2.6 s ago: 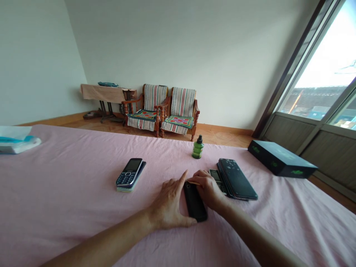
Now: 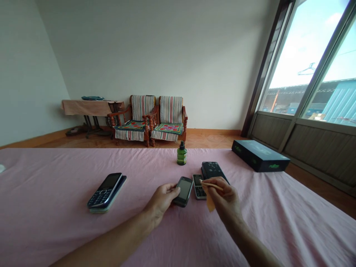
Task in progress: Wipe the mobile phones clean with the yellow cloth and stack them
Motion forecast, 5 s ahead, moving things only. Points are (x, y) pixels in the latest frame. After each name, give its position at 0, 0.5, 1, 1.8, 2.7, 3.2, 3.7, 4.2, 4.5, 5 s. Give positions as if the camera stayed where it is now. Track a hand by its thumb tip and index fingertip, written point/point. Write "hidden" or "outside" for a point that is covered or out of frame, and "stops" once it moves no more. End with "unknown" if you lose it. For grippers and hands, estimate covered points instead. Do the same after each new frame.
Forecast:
yellow cloth: (210, 195) (213, 192) (213, 192) (217, 189) (214, 191) (210, 192) (209, 193) (207, 196) (204, 197) (200, 204)
small black touchscreen phone: (183, 191) (199, 184) (202, 186) (203, 185) (199, 185) stops
dark blue keypad phone with silver trim: (105, 190) (105, 190) (105, 190) (105, 190) (105, 190) (105, 190) (125, 187) (162, 217) (159, 226) (159, 230)
left hand: (185, 187)/(184, 188) (203, 185)/(199, 180) (200, 202)/(199, 180) (208, 207)/(198, 163) (202, 201)/(191, 160) (122, 186)/(117, 166) (126, 194)/(128, 170) (168, 224)/(167, 192) (161, 244)/(163, 192) outside/(165, 200)
right hand: (207, 186)/(202, 186) (211, 183)/(206, 181) (212, 184)/(206, 182) (217, 180)/(213, 178) (213, 182)/(209, 180) (206, 192)/(202, 188) (204, 194)/(199, 190) (204, 196)/(198, 194) (202, 196)/(195, 196) (197, 202)/(190, 200)

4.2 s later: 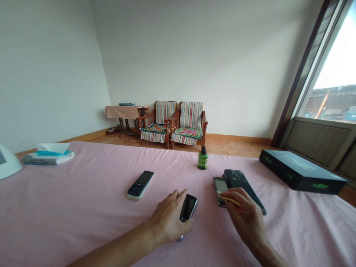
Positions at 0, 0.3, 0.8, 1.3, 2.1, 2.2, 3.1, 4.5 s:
yellow cloth: (230, 202) (228, 202) (223, 208) (201, 210) hidden hidden (185, 208) (184, 209)
dark blue keypad phone with silver trim: (187, 211) (184, 218) (181, 220) (181, 224) hidden hidden (185, 222) (185, 220)
left hand: (190, 221)/(189, 191) (185, 236)/(186, 190) (184, 258)/(188, 198) (183, 264)/(185, 200) unknown
right hand: (227, 201)/(220, 198) (225, 200)/(218, 199) (220, 206)/(212, 203) (205, 210)/(193, 209) (191, 208)/(185, 212) (192, 207)/(185, 211) (187, 210)/(179, 213) (191, 214)/(180, 213)

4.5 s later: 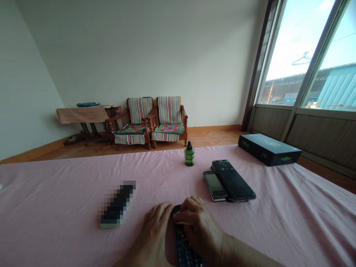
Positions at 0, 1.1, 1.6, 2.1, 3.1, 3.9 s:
yellow cloth: (179, 220) (182, 214) (187, 212) (183, 211) (182, 210) (186, 237)
right hand: (188, 223)/(175, 226) (189, 214)/(181, 222) (190, 212)/(183, 220) (192, 212)/(182, 218) (186, 211)/(177, 219) (192, 237)/(179, 251)

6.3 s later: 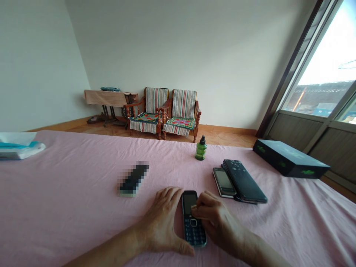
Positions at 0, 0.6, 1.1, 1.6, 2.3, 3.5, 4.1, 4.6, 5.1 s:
yellow cloth: (195, 209) (191, 201) (197, 200) (189, 201) (198, 202) (198, 215) (195, 216) (193, 217) (196, 219)
right hand: (201, 210)/(198, 224) (197, 207)/(188, 214) (198, 200)/(188, 203) (194, 203)/(181, 208) (201, 204)/(188, 203) (205, 221)/(192, 226) (203, 222)/(189, 226) (203, 222)/(190, 231) (206, 223)/(189, 231)

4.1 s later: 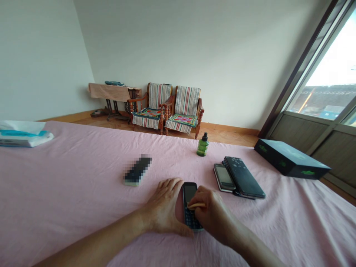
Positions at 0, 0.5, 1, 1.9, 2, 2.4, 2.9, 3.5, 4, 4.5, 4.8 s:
yellow cloth: (195, 206) (193, 207) (196, 209) (194, 210) (195, 212) (199, 217) (204, 215) (208, 206) (202, 212) (202, 212) (201, 215)
right hand: (202, 212)/(189, 215) (202, 212)/(190, 219) (205, 213)/(189, 219) (205, 216)/(188, 222) (205, 217)/(189, 224) (211, 223)/(203, 236) (212, 220)/(203, 233) (213, 209)/(200, 216) (210, 214)/(199, 226) stops

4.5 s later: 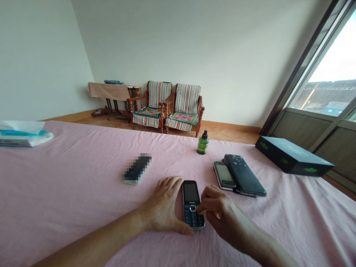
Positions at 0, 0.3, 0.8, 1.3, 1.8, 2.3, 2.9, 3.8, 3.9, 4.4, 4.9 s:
yellow cloth: (201, 211) (201, 214) (202, 214) (199, 207) (200, 206) (195, 210) (192, 214) (195, 216) (197, 216) (193, 216) (194, 214)
right hand: (210, 213)/(197, 222) (210, 214)/(196, 223) (211, 214)/(197, 223) (208, 208)/(195, 216) (207, 209)/(194, 216) (203, 214)/(188, 221) (200, 217)/(183, 222) (196, 217)/(186, 228) (197, 217)/(188, 227) (197, 218)/(186, 226) (200, 219)/(189, 226)

